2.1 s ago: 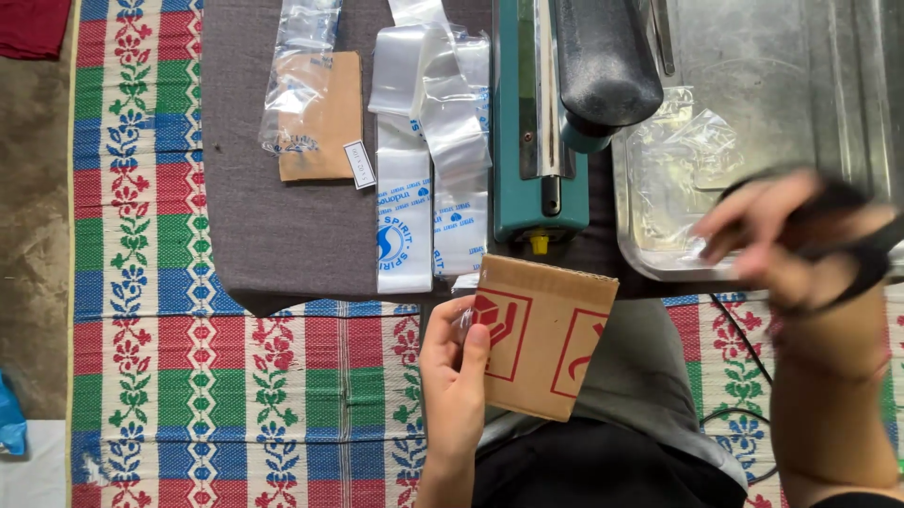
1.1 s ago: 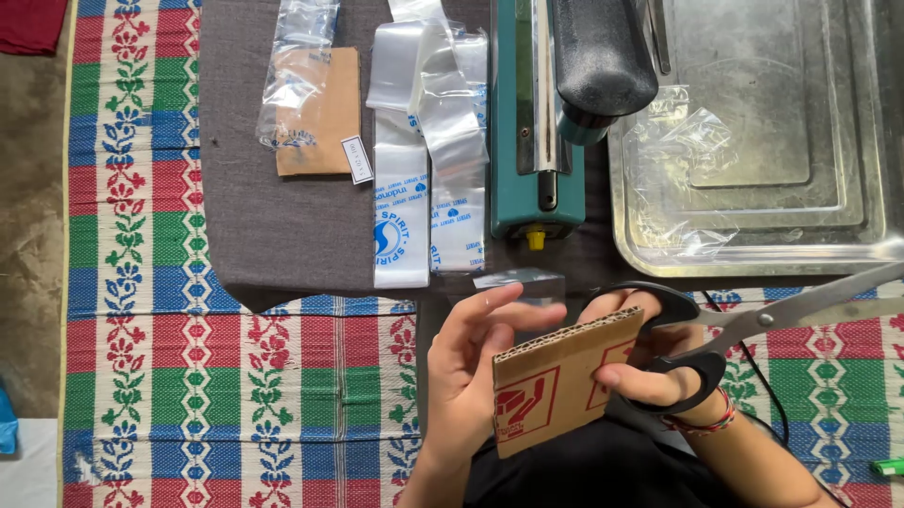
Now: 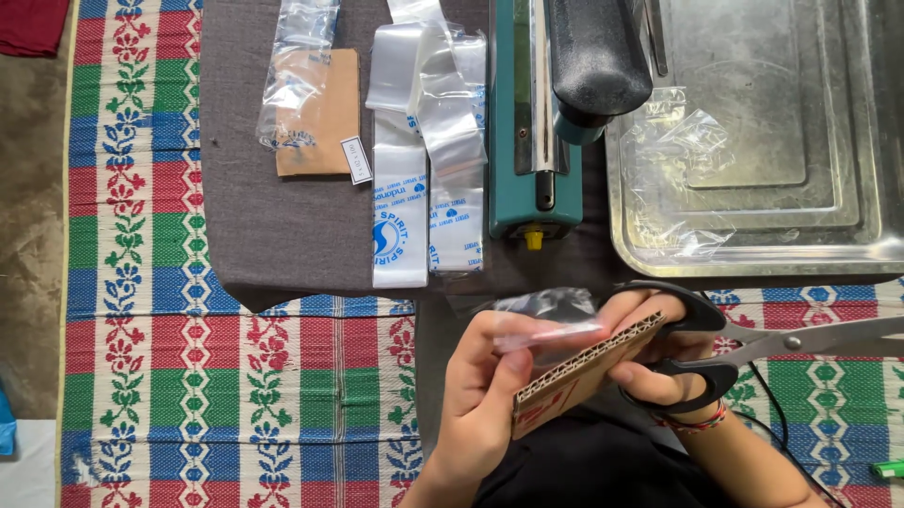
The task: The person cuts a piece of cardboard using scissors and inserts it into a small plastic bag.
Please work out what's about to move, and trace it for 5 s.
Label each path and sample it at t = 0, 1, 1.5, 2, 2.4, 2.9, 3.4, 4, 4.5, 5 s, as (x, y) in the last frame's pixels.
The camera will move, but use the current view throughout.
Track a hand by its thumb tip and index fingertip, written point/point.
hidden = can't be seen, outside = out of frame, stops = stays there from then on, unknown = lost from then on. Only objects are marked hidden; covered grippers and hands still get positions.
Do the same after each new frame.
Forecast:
cardboard piece with red print: (582, 375) (570, 361) (611, 309) (617, 307) (591, 321) (583, 303) (577, 297) (575, 297) (578, 299) (572, 292)
black-handled scissors: (763, 343) (730, 328) (746, 323) (782, 314) (777, 310) (771, 301) (763, 298) (760, 299) (764, 302) (728, 290)
clear plastic sleeve strip: (548, 316) (559, 339) (586, 367) (598, 355) (575, 356) (577, 326) (575, 316) (573, 315) (577, 316) (569, 309)
left hand: (517, 348)/(546, 335) (526, 375)/(561, 375) (639, 484)/(685, 494) outside/(619, 392) (579, 398)/(498, 330) (564, 345)/(562, 323) (559, 344)/(554, 334) (568, 355)/(559, 336) (562, 356)/(561, 334) (559, 351)/(558, 324)
right hand: (617, 367)/(620, 337) (592, 364)/(592, 341) (629, 329)/(613, 314) (644, 327)/(648, 296) (633, 320)/(646, 290) (622, 299)/(636, 265) (616, 288)/(628, 261) (613, 287)/(622, 259) (618, 292)/(635, 259) (575, 307)/(587, 292)

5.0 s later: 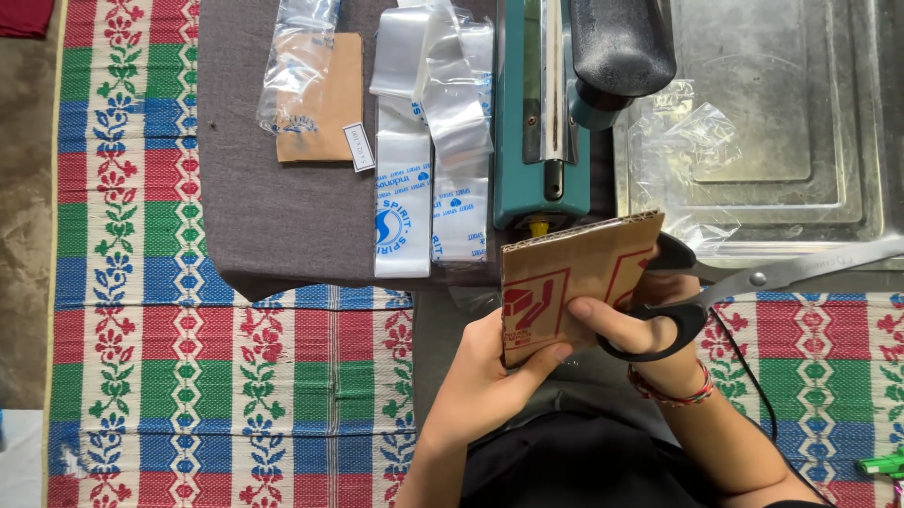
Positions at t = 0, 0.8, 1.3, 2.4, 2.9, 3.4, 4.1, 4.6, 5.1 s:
cardboard piece with red print: (576, 286) (585, 278) (576, 279) (470, 300) (503, 431) (557, 449) (548, 398) stops
black-handled scissors: (734, 286) (740, 266) (732, 286) (621, 362) (715, 411) (702, 407) (713, 376) (718, 377) (705, 399)
clear plastic sleeve strip: (573, 303) (579, 298) (568, 290) (467, 303) (479, 428) (486, 400) (527, 398) (527, 388) (531, 389)
left hand: (564, 346)/(563, 318) (545, 384)/(540, 274) (572, 320)/(569, 308) (480, 328)/(466, 295) (479, 442)/(503, 377) (518, 458)/(539, 436) (518, 371)/(531, 357) (513, 354)/(526, 351) (520, 357)/(530, 350)
right hand: (579, 302)/(591, 287) (585, 288)/(591, 279) (570, 298)/(581, 292) (665, 423)/(618, 393) (840, 464)/(708, 428) (777, 488)/(713, 366) (780, 478)/(770, 336) (765, 475)/(792, 340) (782, 504)/(758, 347)

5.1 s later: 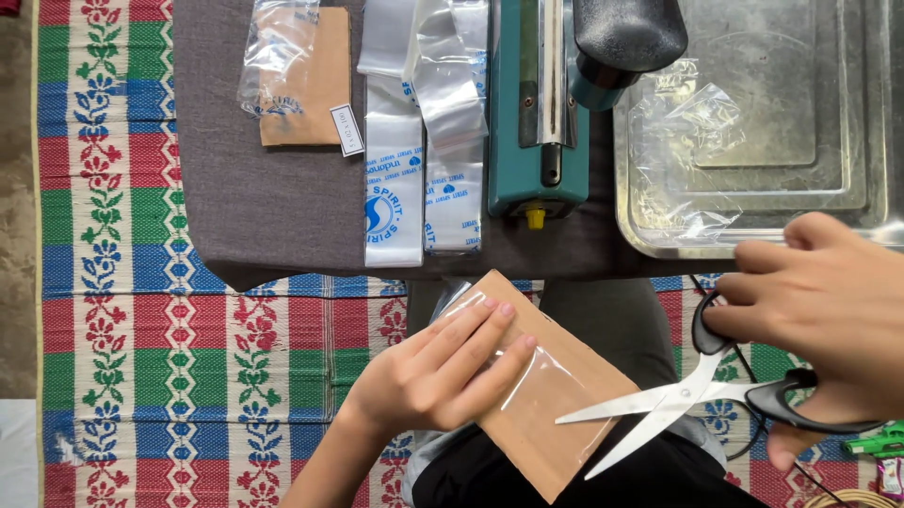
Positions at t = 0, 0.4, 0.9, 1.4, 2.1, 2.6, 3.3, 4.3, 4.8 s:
cardboard piece with red print: (540, 388) (543, 387) (518, 373) (523, 377) (518, 375) (523, 364) (516, 352) (528, 357) (528, 357)
black-handled scissors: (701, 389) (677, 374) (655, 379) (642, 389) (625, 390) (627, 384) (609, 369) (605, 368) (596, 361)
clear plastic sleeve strip: (525, 384) (533, 382) (500, 348) (502, 346) (500, 344) (501, 334) (501, 323) stops
left hand: (515, 351)/(524, 344) (495, 360)/(526, 343) (494, 393)/(505, 378) (498, 393)/(513, 375) (493, 387)/(493, 383) (498, 382)/(493, 375) (493, 371)/(456, 364) (499, 378)/(501, 371) (506, 378)/(497, 373)
right hand: (775, 494)/(755, 337) (771, 468)/(738, 346) (749, 431)/(679, 408) (719, 465)/(648, 407) (705, 461)/(635, 416) (694, 456)/(632, 408) (678, 424)/(641, 400) (667, 418)/(634, 397) (653, 408)/(631, 393)

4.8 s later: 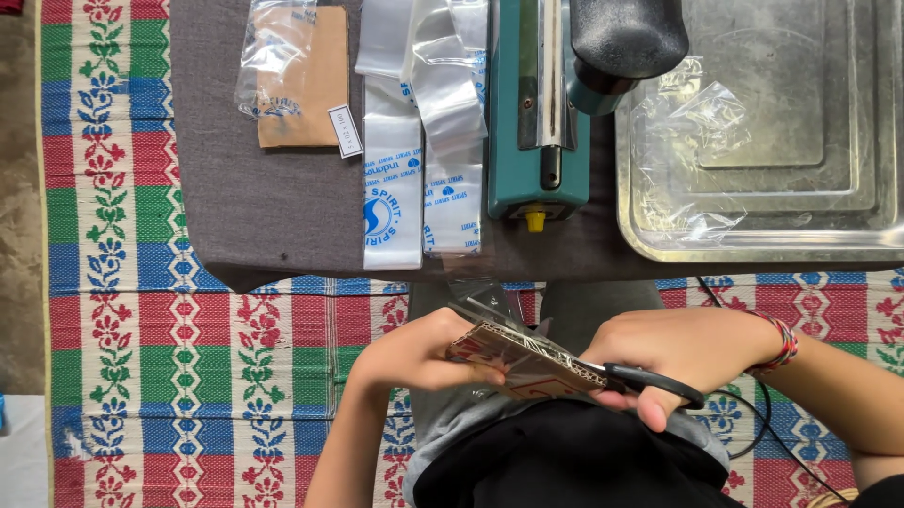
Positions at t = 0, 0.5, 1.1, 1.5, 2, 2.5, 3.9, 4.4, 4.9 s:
cardboard piece with red print: (527, 363) (532, 363) (536, 361) (540, 354) (551, 351) (546, 365) (632, 440) (631, 431) (603, 388)
black-handled scissors: (596, 368) (589, 365) (589, 362) (606, 346) (693, 264) (851, 108) (685, 326) (749, 329) (783, 308)
clear plastic sleeve strip: (501, 322) (502, 318) (499, 311) (490, 295) (481, 297) (477, 295) (538, 361) (599, 394) (590, 362)
left hand: (504, 384)/(496, 378) (506, 384)/(501, 376) (512, 384)/(506, 375) (517, 379)/(504, 374) (543, 380)/(495, 377) (523, 368)/(490, 388) (569, 410)/(590, 396) (580, 433)/(605, 402) (581, 411)/(601, 370)
right hand: (652, 420)/(632, 400) (644, 418)/(625, 394) (642, 416)/(624, 392) (631, 412)/(617, 366) (588, 305)/(595, 308) (727, 188)/(740, 183) (607, 394)/(592, 339) (616, 393)/(673, 359) (615, 340)/(689, 322)

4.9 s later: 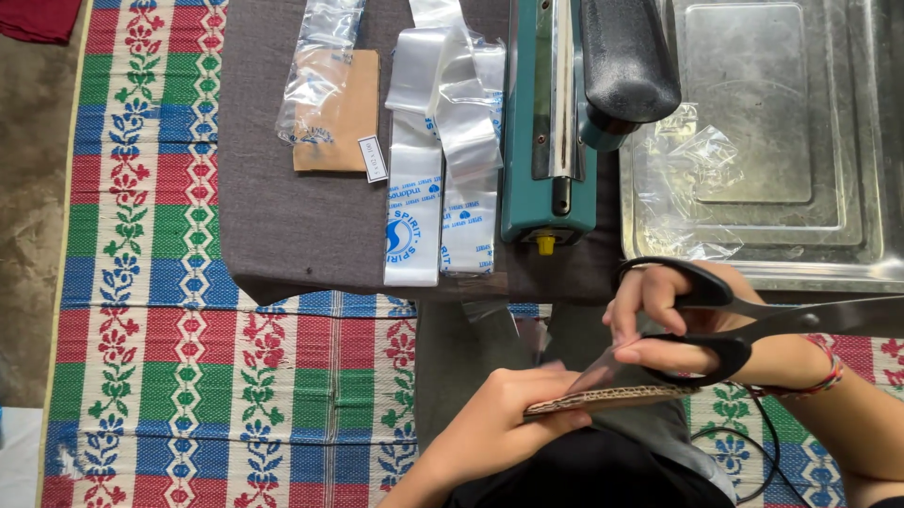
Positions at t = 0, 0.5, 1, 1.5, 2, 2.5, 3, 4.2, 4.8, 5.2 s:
cardboard piece with red print: (607, 399) (569, 368) (564, 343) (557, 297) (542, 290) (512, 283) (505, 279) (452, 270) (475, 364) (500, 462)
black-handled scissors: (770, 320) (807, 368) (813, 397) (673, 420) (626, 424) (588, 424) (559, 420) (597, 413) (656, 355) (696, 454)
clear plastic sleeve strip: (596, 373) (602, 348) (602, 321) (561, 321) (542, 307) (519, 293) (510, 286) (455, 270) (461, 331) (476, 476)
left hand: (587, 420)/(606, 382) (572, 380)/(566, 389) (553, 345)/(532, 373) (534, 304)/(556, 310) (511, 295)/(537, 284) (479, 287)/(498, 265) (468, 284)/(491, 258) (470, 282)/(459, 254) (472, 375)/(486, 344) outside/(503, 459)
right hand: (619, 350)/(687, 334) (639, 350)/(709, 351) (653, 368)/(695, 372) (606, 383)/(582, 375) (574, 381)/(554, 367) (559, 385)/(545, 370) (554, 386)/(556, 373) (556, 386)/(581, 371) (696, 431)/(661, 392) outside/(715, 445)

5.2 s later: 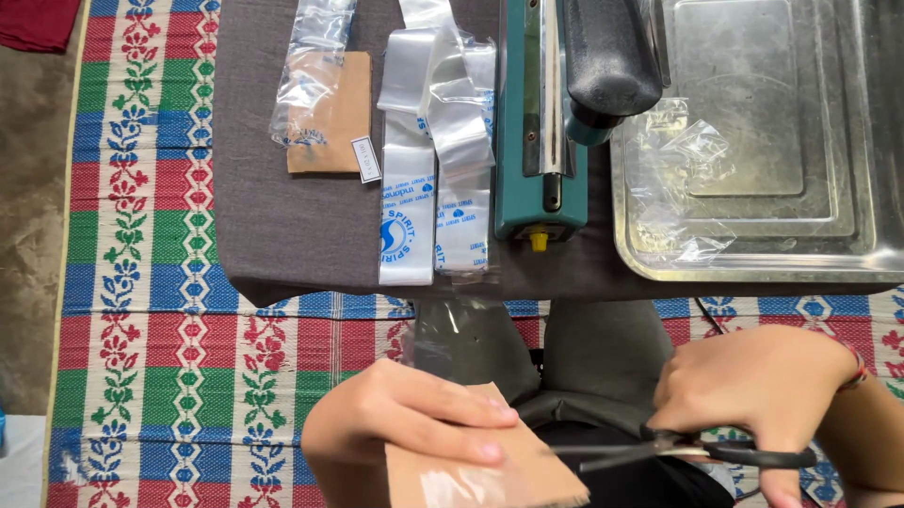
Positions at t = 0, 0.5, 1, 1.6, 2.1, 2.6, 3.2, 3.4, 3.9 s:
cardboard piece with red print: (487, 459) (507, 457) (526, 443) (561, 425) (545, 398) (544, 389) stops
black-handled scissors: (685, 447) (685, 468) (693, 464) (660, 452) (661, 427) (652, 419) (646, 419) stops
clear plastic sleeve strip: (463, 473) (463, 367) (463, 344) (557, 432) (545, 399) (537, 384) stops
left hand: outside/(492, 456) outside/(522, 493) (468, 500)/(547, 469) (513, 414)/(564, 415) (513, 382)/(550, 388) (514, 372)/(550, 377) (509, 377)/(550, 376) stops
right hand: outside/(706, 439) outside/(733, 424) (761, 491)/(747, 428) outside/(695, 451) outside/(688, 447) (728, 487)/(676, 439) (737, 482)/(668, 437) (743, 482)/(663, 436) (740, 484)/(671, 443)

